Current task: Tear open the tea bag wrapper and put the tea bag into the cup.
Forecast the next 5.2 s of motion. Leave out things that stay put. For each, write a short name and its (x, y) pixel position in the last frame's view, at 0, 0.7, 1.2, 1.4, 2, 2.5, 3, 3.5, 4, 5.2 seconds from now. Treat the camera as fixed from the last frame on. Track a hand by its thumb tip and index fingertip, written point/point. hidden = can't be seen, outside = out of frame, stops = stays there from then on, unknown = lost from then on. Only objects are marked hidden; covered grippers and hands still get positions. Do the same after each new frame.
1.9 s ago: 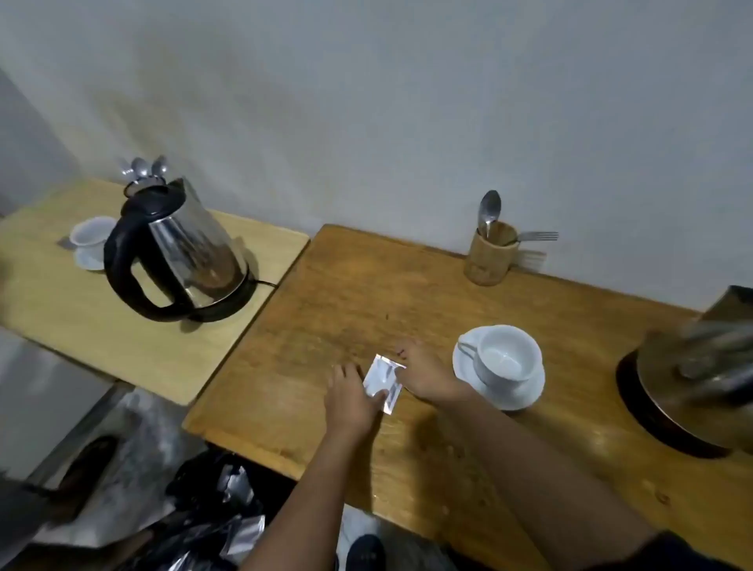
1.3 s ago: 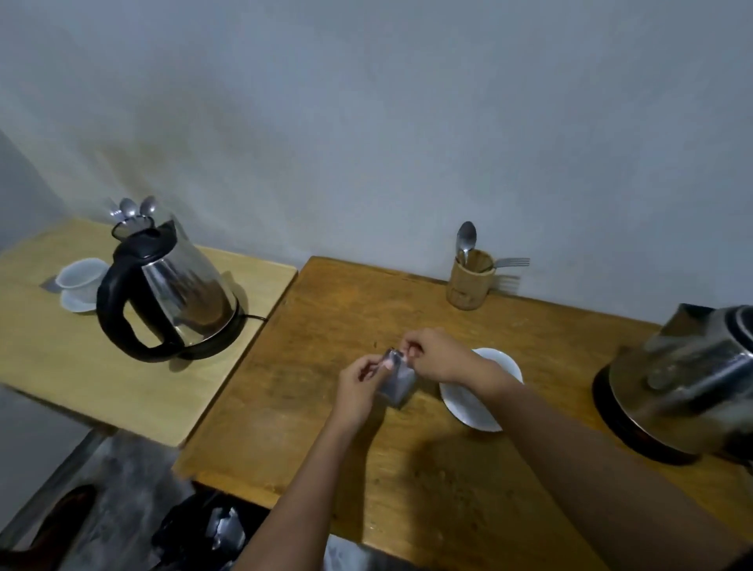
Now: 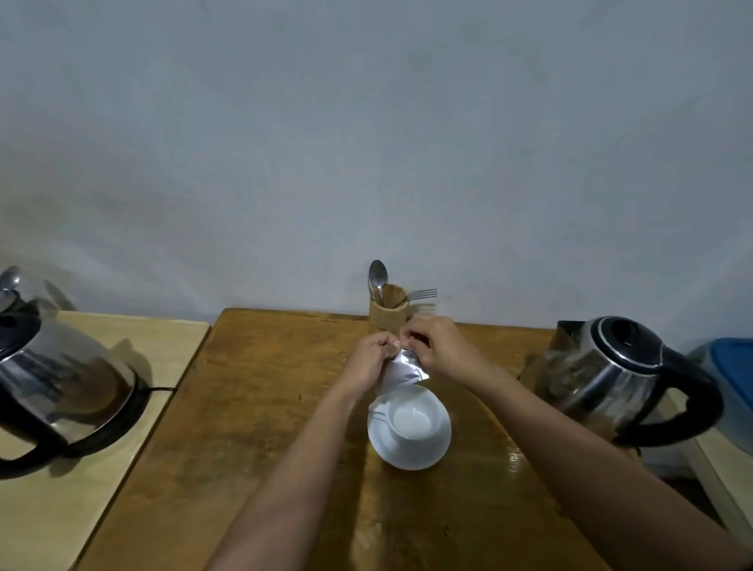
silver foil sachet: (404, 369) (352, 355) (305, 388) (286, 406) (376, 374) (444, 402) (438, 404) (429, 402) (418, 405) (427, 408)
narrow foil strip: hidden (405, 396) (342, 498) (332, 510) (339, 517) stops
left hand: (398, 349)/(401, 355) (340, 331)/(352, 341) (296, 368)/(301, 372) (281, 387)/(284, 389) (362, 355)/(364, 353) (426, 396)/(435, 367) (425, 395)/(425, 389) (411, 403)/(404, 408) (403, 399)/(401, 403) (413, 393)/(416, 391)
right hand: (413, 342)/(405, 347) (403, 387)/(402, 395) (325, 491)/(324, 488) (336, 488)/(335, 492) (385, 382)/(384, 381) (451, 405)/(452, 403) (448, 387)/(443, 402) (445, 393)/(433, 401) (428, 391)/(422, 395) (436, 395)/(436, 409)

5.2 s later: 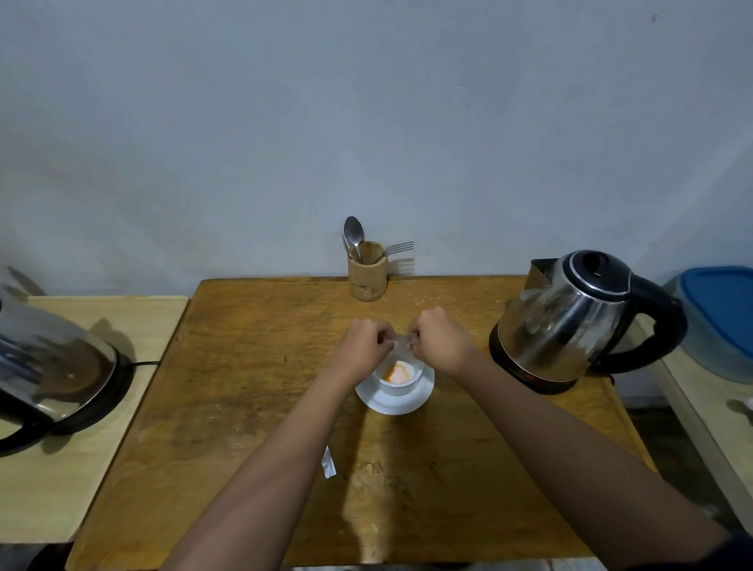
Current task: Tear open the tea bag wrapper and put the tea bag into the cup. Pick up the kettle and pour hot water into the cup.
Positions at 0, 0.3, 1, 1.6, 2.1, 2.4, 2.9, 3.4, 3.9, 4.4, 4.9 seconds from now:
silver foil sachet: (401, 348) (393, 349) (315, 463) (321, 464) (337, 464) stops
steel electric kettle with black handle: (571, 320) (571, 320) (571, 320) (571, 320) (571, 320) (571, 320) (566, 321) (562, 321) (564, 318) (545, 303) (486, 358)
left hand: (393, 342)/(395, 340) (382, 340)/(384, 341) (302, 460)/(312, 450) (304, 465)/(307, 444) (315, 437)/(318, 421) (348, 365)/(343, 357) (359, 358)/(363, 354) (357, 357)/(366, 355) (357, 357)/(365, 354) (357, 356)/(363, 358) (357, 359)/(364, 365)
right hand: (415, 342)/(414, 354) (398, 338)/(397, 344) (322, 447)/(329, 447) (349, 467)/(334, 460) (387, 421)/(370, 410) (599, 298)/(589, 284) (698, 310)/(669, 313) (673, 333)/(642, 333) (673, 331)/(654, 334) (668, 267)/(635, 293) (531, 277)/(547, 311)

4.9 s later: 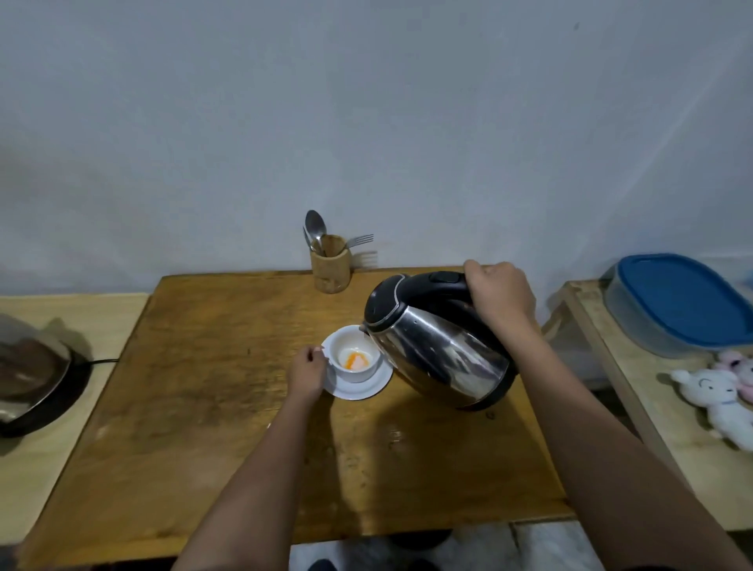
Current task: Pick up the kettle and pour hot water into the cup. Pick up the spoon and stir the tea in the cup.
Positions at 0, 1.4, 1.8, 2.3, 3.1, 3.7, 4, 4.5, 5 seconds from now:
steel electric kettle with black handle: (438, 341) (446, 339) (447, 338) (448, 337) (445, 345) (468, 327) (509, 294) (531, 299) (520, 296)
right hand: (471, 263)/(483, 294) (438, 259)/(455, 290) (439, 257)/(456, 289) (435, 257)/(453, 287) (448, 263)/(465, 293) (562, 285)/(545, 303) (614, 280)/(587, 293) (629, 302)/(613, 309) (625, 299)/(615, 303)

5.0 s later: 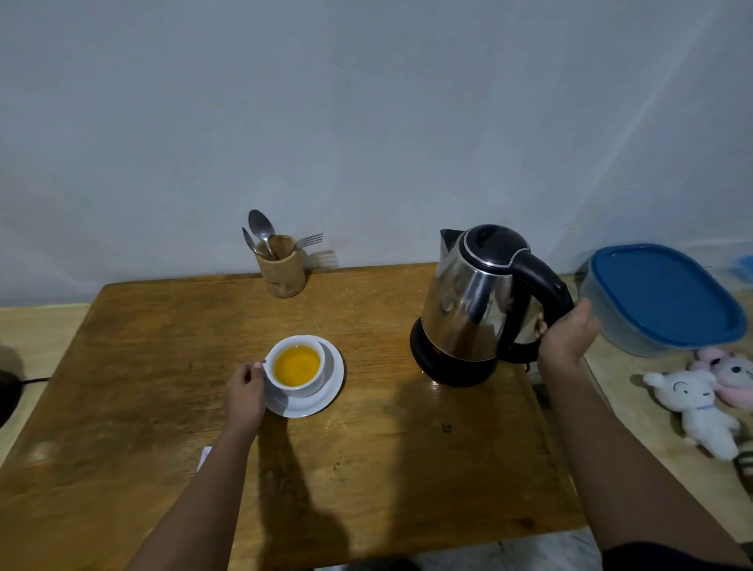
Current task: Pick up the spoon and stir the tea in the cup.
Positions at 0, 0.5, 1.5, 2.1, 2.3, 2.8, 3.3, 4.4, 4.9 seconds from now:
steel electric kettle with black handle: (478, 298) (467, 299) (481, 305) (468, 305) (477, 305) (471, 309) (463, 306) (461, 300) (461, 300)
right hand: (582, 304)/(568, 311) (562, 297)/(544, 301) (589, 306)/(574, 316) (573, 286)/(555, 296) (580, 288)/(558, 297) (569, 296)/(549, 307) (559, 286)/(537, 299) (381, 216)/(369, 210) (265, 250)/(264, 255)

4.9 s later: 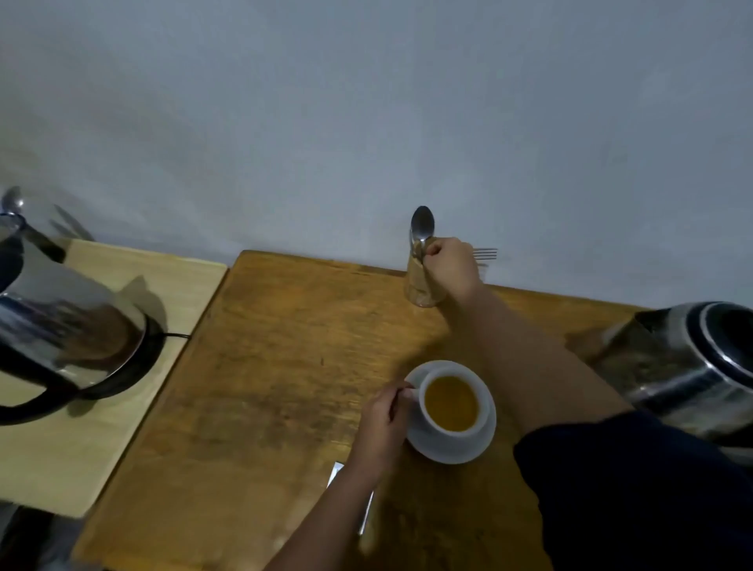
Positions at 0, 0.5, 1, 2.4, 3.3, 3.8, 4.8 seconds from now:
metal spoon: (421, 241) (427, 235) (494, 192) (471, 394) (465, 381) (452, 414) (451, 389)
right hand: (428, 255)/(423, 259) (432, 239)/(425, 243) (496, 184)/(489, 194) (477, 378)/(475, 386) (464, 361)/(465, 376) (453, 398)/(452, 406) (443, 377)/(449, 393)

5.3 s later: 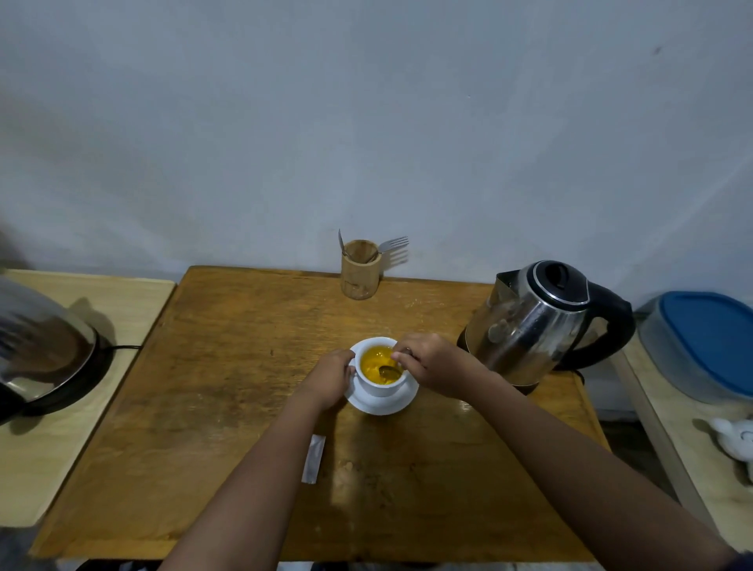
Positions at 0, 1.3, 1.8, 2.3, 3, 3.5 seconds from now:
metal spoon: (398, 363) (417, 342) (431, 326) (463, 366) (448, 407) (448, 407)
right hand: (395, 351)/(392, 350) (424, 334)/(418, 337) (454, 310)/(446, 312) (489, 382)/(483, 375) (454, 428)/(452, 428) (447, 425)/(447, 429)

